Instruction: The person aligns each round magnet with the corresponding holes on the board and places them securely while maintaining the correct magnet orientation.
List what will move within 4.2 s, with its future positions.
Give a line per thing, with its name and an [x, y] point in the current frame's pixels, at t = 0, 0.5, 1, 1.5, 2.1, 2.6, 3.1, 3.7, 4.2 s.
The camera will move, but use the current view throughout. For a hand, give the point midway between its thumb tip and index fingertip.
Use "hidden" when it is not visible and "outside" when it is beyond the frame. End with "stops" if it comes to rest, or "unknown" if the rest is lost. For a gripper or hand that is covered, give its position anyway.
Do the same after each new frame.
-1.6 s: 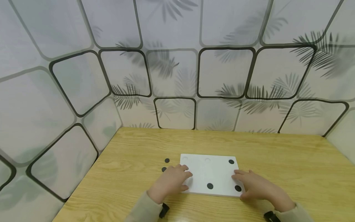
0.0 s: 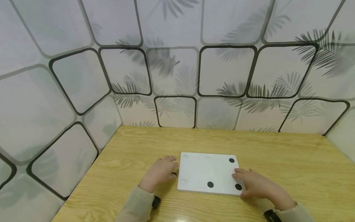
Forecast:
round black magnet: [174, 174] [174, 175] [175, 175] [175, 175] [175, 177] [180, 178] [185, 183] stops
left hand: [176, 172] [175, 176] [176, 177] [174, 176] [175, 180] [178, 179] [183, 185] stops

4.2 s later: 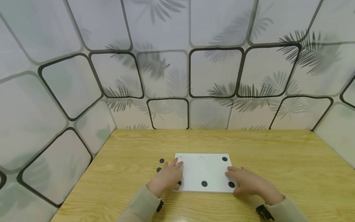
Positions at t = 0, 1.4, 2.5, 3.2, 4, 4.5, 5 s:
left hand: [177, 186] [176, 184] [167, 176] [159, 172] [157, 171] [160, 170] [161, 171]

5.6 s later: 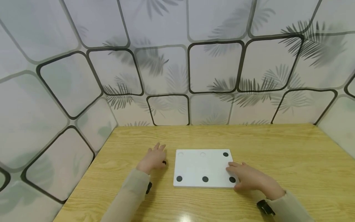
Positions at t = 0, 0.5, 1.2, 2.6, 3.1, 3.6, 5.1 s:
round black magnet: [164, 162] [175, 157] [199, 152] [204, 155] stops
round black magnet: [163, 157] [163, 157] [163, 157] [163, 157] [163, 157] [163, 158] [175, 153]
left hand: [163, 165] [173, 160] [197, 154] [203, 154] [178, 154] [163, 156] [173, 155]

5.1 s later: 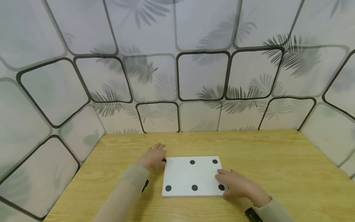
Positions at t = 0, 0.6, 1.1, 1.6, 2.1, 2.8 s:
left hand: [163, 162] [168, 164] [170, 162] [170, 161] [170, 162] [179, 172]

